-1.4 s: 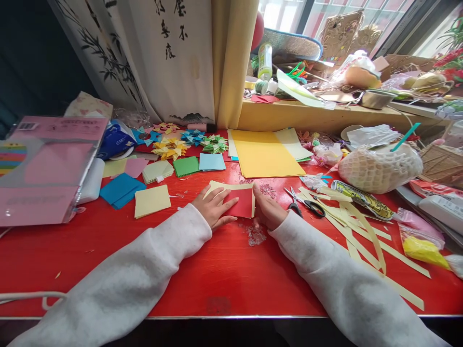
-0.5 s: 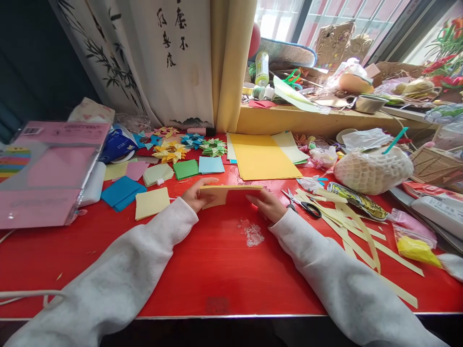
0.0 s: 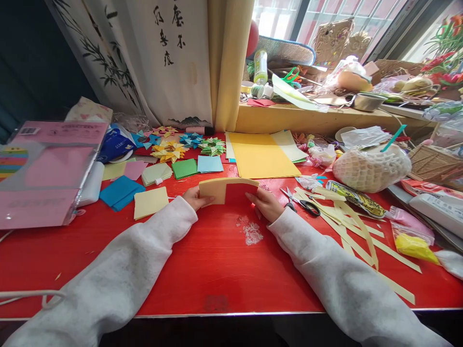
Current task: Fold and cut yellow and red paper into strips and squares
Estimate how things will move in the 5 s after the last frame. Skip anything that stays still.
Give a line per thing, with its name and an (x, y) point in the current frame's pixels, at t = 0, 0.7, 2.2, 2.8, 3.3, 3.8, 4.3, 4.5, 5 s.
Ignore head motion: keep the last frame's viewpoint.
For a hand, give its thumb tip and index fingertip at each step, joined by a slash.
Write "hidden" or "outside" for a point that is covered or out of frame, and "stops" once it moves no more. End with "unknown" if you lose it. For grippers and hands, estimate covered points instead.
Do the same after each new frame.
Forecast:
pale yellow paper stack with red square: (229, 191) (220, 232) (230, 190) stops
left hand: (218, 198)/(216, 190) (214, 202)/(217, 205) (218, 193)/(214, 184) (218, 197)/(216, 187) (217, 198)/(218, 189) (219, 204)/(219, 198) stops
right hand: (246, 195)/(240, 189) (240, 218)/(234, 221) (250, 190)/(246, 180) (247, 194)/(245, 184) (247, 195)/(241, 187) (250, 193)/(242, 185) (250, 193)/(244, 185) (250, 193)/(243, 185) (248, 196)/(244, 196)

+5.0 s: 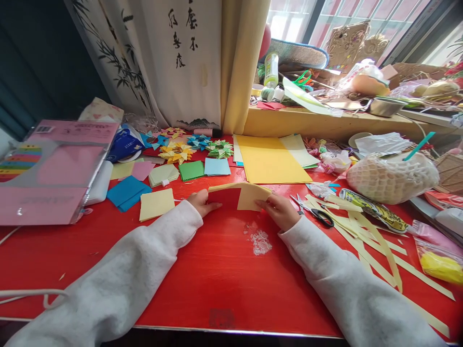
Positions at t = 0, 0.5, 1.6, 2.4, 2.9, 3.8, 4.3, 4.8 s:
right hand: (257, 202)/(253, 202) (257, 203)/(263, 214) (261, 200)/(261, 205) stops

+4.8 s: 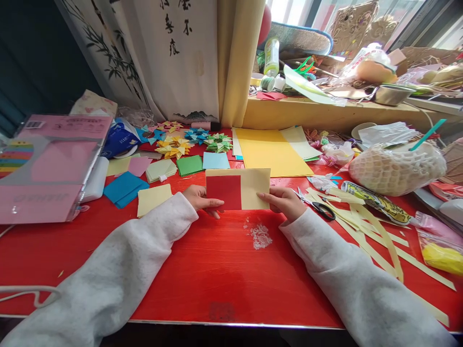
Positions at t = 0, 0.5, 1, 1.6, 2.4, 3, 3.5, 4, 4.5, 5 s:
pale yellow paper stack with red square: (238, 190) (238, 190) (238, 189) (228, 181) (216, 163) (229, 168) (231, 170) (231, 171) (231, 172) (233, 174)
black-handled scissors: (315, 205) (315, 205) (315, 205) (306, 209) (263, 195) (254, 212) (252, 212) (251, 213) stops
left hand: (226, 204)/(223, 203) (226, 204)/(223, 204) (225, 204)/(223, 202) (221, 196)/(218, 195) (213, 181)/(203, 185) (223, 188)/(220, 187) (223, 190)/(222, 190) (223, 191)/(222, 191) stops
right hand: (261, 194)/(259, 199) (261, 194)/(259, 200) (260, 195)/(256, 200) (309, 213)/(316, 208) (268, 205)/(260, 187) (251, 216)/(241, 209) (249, 217)/(242, 210) (243, 216)/(243, 212) (241, 216)/(242, 218) (241, 214)/(241, 215)

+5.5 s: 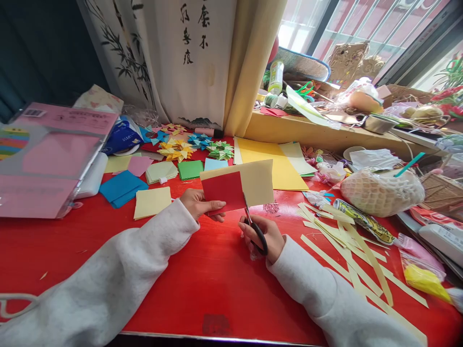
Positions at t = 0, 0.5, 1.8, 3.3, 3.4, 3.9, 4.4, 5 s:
pale yellow paper stack with red square: (238, 186) (237, 186) (239, 189) (233, 187) (234, 188) (234, 189) (242, 199) (242, 199)
left hand: (228, 203)/(225, 205) (228, 203)/(225, 206) (230, 207)/(227, 206) (223, 201)/(219, 202) (224, 203)/(221, 203) (224, 206)/(222, 207) (234, 215)/(230, 217) (235, 215)/(231, 219)
right hand: (241, 225)/(242, 226) (241, 225)/(243, 229) (239, 225)/(243, 228) (244, 224)/(248, 236) (245, 223)/(246, 235) (249, 222)/(239, 233) (249, 218)/(248, 241) (243, 221)/(251, 239)

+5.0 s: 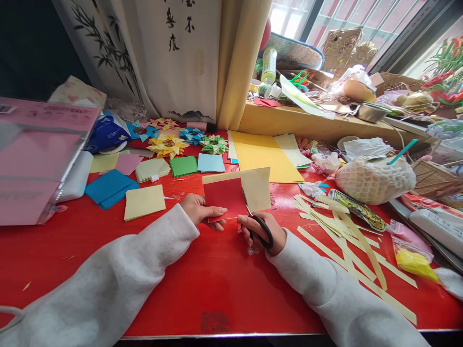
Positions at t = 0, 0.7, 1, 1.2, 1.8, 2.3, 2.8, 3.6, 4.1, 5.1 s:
pale yellow paper stack with red square: (237, 194) (237, 194) (238, 194) (238, 194) (240, 195) (242, 196) (238, 194) (236, 199) (242, 204) (246, 205)
black-handled scissors: (255, 223) (254, 222) (253, 222) (254, 222) (255, 223) (255, 224) (253, 223) (261, 224) (265, 222) (267, 224)
left hand: (230, 211)/(226, 215) (231, 211)/(226, 215) (231, 211)/(227, 216) (231, 211)/(226, 214) (231, 213)/(226, 216) (231, 213)/(228, 217) (229, 211)/(225, 216) (226, 213)/(222, 216) (233, 221)/(229, 222) (234, 223)/(232, 225)
right hand: (239, 217)/(247, 234) (238, 217)/(248, 235) (239, 217)/(247, 233) (237, 219)/(248, 235) (238, 218)/(251, 237) (237, 220)/(252, 239) (239, 215)/(241, 233) (252, 212)/(241, 232) (253, 214)/(249, 220) (256, 217)/(235, 212)

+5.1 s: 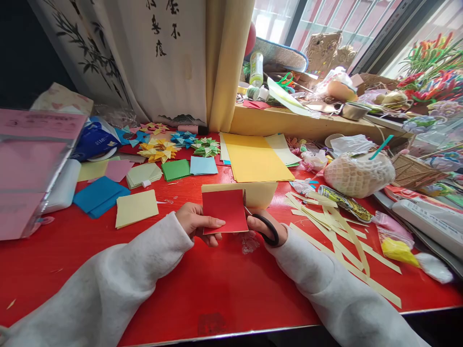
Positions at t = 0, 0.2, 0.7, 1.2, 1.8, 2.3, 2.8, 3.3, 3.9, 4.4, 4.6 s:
pale yellow paper stack with red square: (237, 205) (236, 206) (234, 206) (234, 205) (234, 205) (234, 205) (234, 207) (235, 208) (235, 211) (224, 223) (225, 206)
black-handled scissors: (258, 223) (256, 222) (254, 223) (253, 221) (251, 221) (250, 221) (251, 221) (250, 221) (251, 217) (257, 207) (262, 204)
left hand: (226, 224)/(224, 226) (227, 224)/(225, 227) (228, 224)/(225, 229) (228, 223)/(226, 229) (229, 223)/(225, 229) (229, 223)/(225, 228) (230, 225)/(226, 231) (230, 226)/(225, 231) (230, 228)/(226, 232) (219, 234)/(218, 233) (218, 209)/(213, 211)
right hand: (246, 217)/(227, 213) (242, 217)/(234, 223) (238, 216)/(238, 225) (236, 216)/(238, 225) (236, 218)/(241, 227) (234, 219)/(238, 228) (234, 217)/(240, 226) (235, 216)/(244, 226) (237, 215)/(244, 225) (242, 212)/(244, 203) (246, 205)/(250, 193)

